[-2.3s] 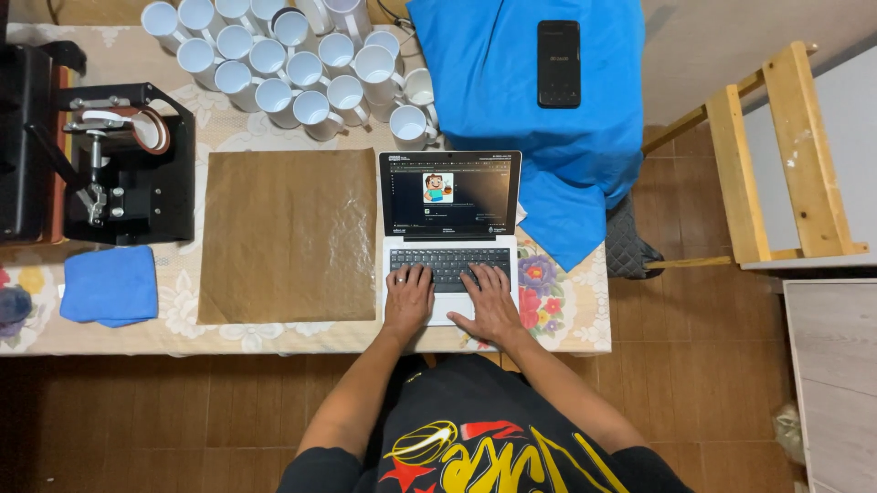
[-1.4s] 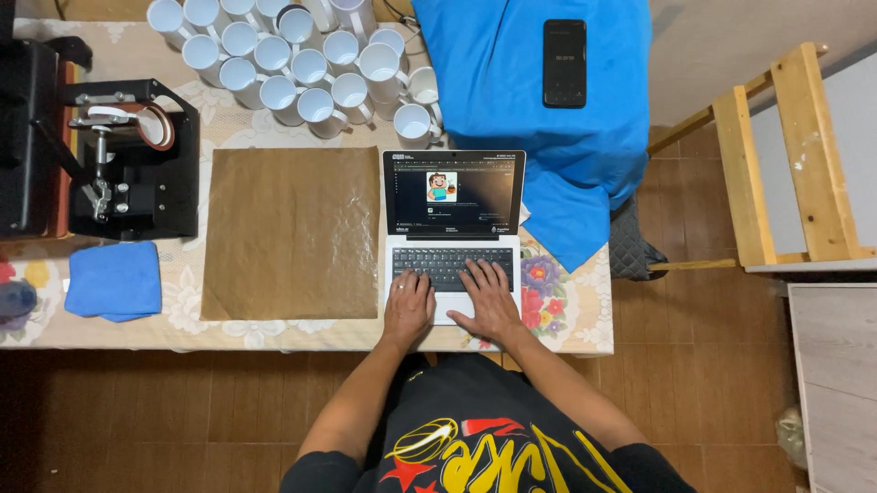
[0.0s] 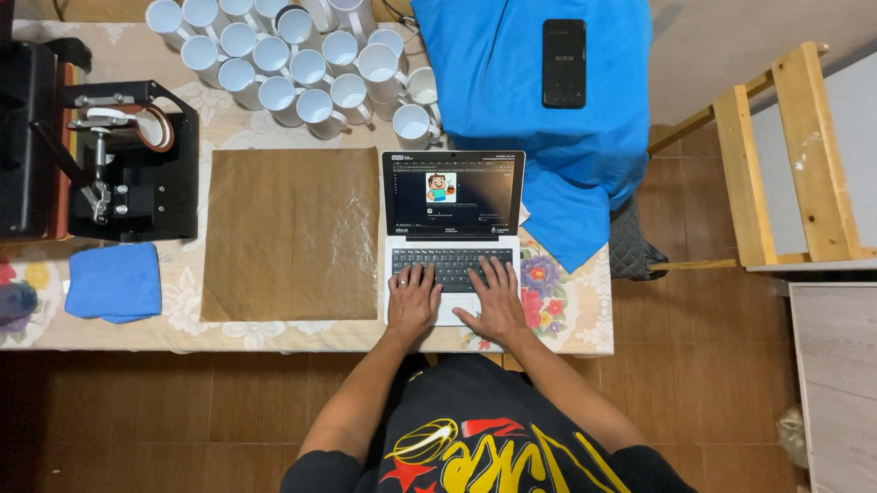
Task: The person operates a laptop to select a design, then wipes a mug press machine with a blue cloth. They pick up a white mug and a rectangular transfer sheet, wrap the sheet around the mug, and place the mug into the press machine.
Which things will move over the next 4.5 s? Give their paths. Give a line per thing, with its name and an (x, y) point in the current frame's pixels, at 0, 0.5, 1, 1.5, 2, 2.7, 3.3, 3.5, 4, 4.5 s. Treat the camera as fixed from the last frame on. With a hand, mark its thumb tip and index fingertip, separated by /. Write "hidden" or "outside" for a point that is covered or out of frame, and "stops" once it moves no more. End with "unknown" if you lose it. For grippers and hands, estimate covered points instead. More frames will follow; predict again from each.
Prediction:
small blue cloth: (114, 282) (114, 282) (45, 242) (147, 235) (114, 192) (68, 116) (209, 163) (253, 200) (276, 211) (336, 211)
white mug: (134, 126) (134, 126) (134, 126) (134, 126) (134, 126) (176, 143) (204, 155) (252, 183) (267, 193) (342, 183)
rectangular brown wrap sheet: hidden hidden hidden hidden hidden hidden hidden (242, 188) (270, 175) (225, 176)
black mug press with lever: (134, 162) (134, 162) (134, 162) (134, 162) (94, 165) (166, 181) (124, 173) stops
left hand: (441, 284)/(433, 265) (403, 296)/(394, 281) (69, 260)/(55, 262) (167, 239)/(169, 233) (34, 136)/(85, 165) (192, 280)/(205, 269) (159, 275)/(178, 265) (203, 250)/(215, 239) (256, 169)/(261, 172) (204, 199)/(198, 200)
right hand: (451, 310)/(467, 271) (425, 317)/(431, 282) (259, 282)/(253, 263) (198, 245)/(219, 217) (155, 232)/(165, 217) (98, 143)/(119, 121) (247, 171)/(242, 154) (278, 205)/(283, 194) (299, 216)/(305, 207) (362, 222)/(363, 211)

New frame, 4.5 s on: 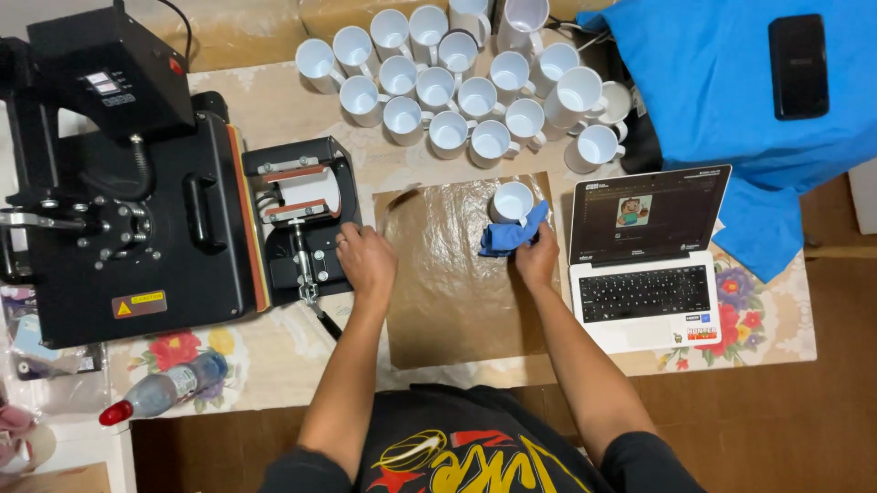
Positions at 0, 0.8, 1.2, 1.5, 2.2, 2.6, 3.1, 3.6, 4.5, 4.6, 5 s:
small blue cloth: (511, 234) (523, 227) (539, 237) stops
white mug: (511, 204) (530, 194) (537, 196) stops
white mug: (489, 144) (489, 144) (489, 144) (489, 144) (489, 144) (489, 144) (489, 144) (489, 144) (475, 189) (460, 219) (457, 235)
rectangular brown wrap sheet: (393, 212) (414, 217) (365, 197) (400, 269) (355, 330) (392, 236) (463, 249) (463, 265) (430, 247) (433, 256) (447, 274)
white paper sheet: (304, 190) (304, 190) (304, 190) (304, 190) (308, 191) (450, 215) (482, 273) (496, 267) (459, 256) (464, 267) (477, 270)
left hand: (377, 238)/(370, 240) (402, 252)/(398, 249) (350, 219)/(337, 209) (373, 279)/(382, 270) (327, 349)/(334, 336) (359, 257)/(364, 241) (442, 254)/(429, 245) (468, 260)/(440, 241) (407, 251)/(402, 236) (416, 242)/(418, 224) (425, 240)/(440, 211)
right hand: (522, 239)/(525, 228) (541, 232)/(543, 220) (529, 258)/(541, 257) (453, 237)/(460, 235) (344, 173)/(344, 170) (467, 214)/(473, 211) (515, 220)/(504, 214) (479, 245)/(487, 224) (494, 187)/(494, 179) (486, 213)/(485, 203) (477, 227)/(480, 219)

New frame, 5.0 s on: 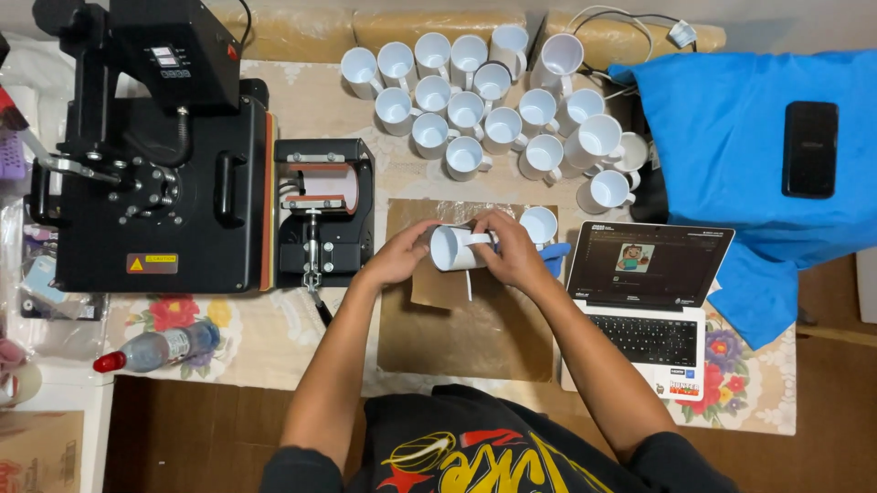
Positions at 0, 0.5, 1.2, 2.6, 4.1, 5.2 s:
white mug: (455, 248) (457, 252) (417, 264) (354, 256) (367, 255) (358, 258)
rectangular brown wrap sheet: (438, 282) (465, 245) (426, 256) (364, 249) (384, 249) (373, 255)
white paper sheet: (467, 283) (448, 262) (400, 275) (322, 267) (341, 262) (329, 266)
left hand: (424, 247)/(443, 223) (485, 277)/(451, 247) (431, 299)/(422, 247) (371, 264)/(364, 227) (375, 259)/(377, 229) (366, 259)/(368, 228)
right hand: (474, 243)/(479, 236) (482, 225)/(489, 231) (420, 274)/(455, 263) (368, 271)/(386, 271) (390, 250)/(407, 243) (373, 264)/(396, 258)

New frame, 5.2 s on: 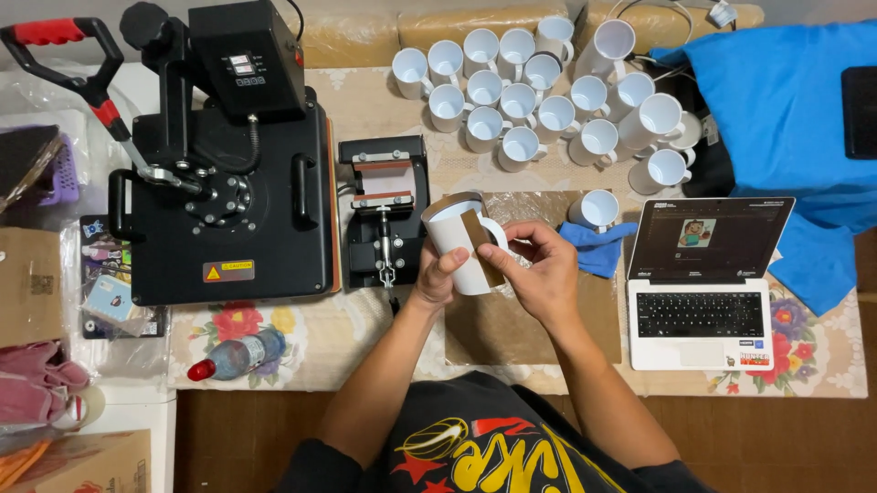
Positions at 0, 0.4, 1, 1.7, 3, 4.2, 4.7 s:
white mug: (463, 244) (459, 245) (456, 238) (456, 235) (438, 195) (384, 186) (372, 190)
rectangular brown wrap sheet: (478, 240) (475, 244) (472, 228) (472, 229) (435, 189) (384, 183) (370, 187)
white paper sheet: (455, 248) (451, 251) (453, 245) (452, 243) (434, 205) hidden hidden
left hand: (474, 243)/(465, 215) (461, 253)/(460, 219) (482, 245)/(460, 211) (470, 251)/(462, 214) (361, 205)/(338, 188) (417, 320)/(395, 306) (416, 348)/(402, 330)
right hand: (481, 248)/(502, 240) (477, 250)/(496, 236) (478, 243)/(498, 229) (469, 250)/(493, 240) (449, 208)/(451, 193) (404, 198)/(399, 183) (389, 184)/(377, 184)

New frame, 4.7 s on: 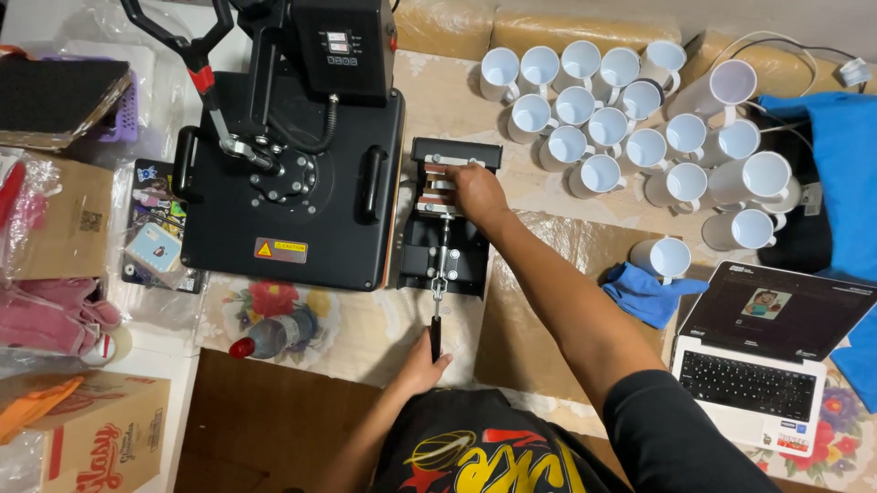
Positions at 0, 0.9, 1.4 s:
small blue cloth: (648, 294) (648, 294) (629, 299)
white mug: (441, 188) (462, 179) (462, 179)
rectangular brown wrap sheet: (438, 183) (462, 177) (462, 177)
left hand: (450, 353)/(438, 332) (467, 190)/(457, 203) (486, 239)/(471, 211)
right hand: (458, 184)/(445, 181) (578, 273)/(587, 262) (602, 299)/(614, 298)

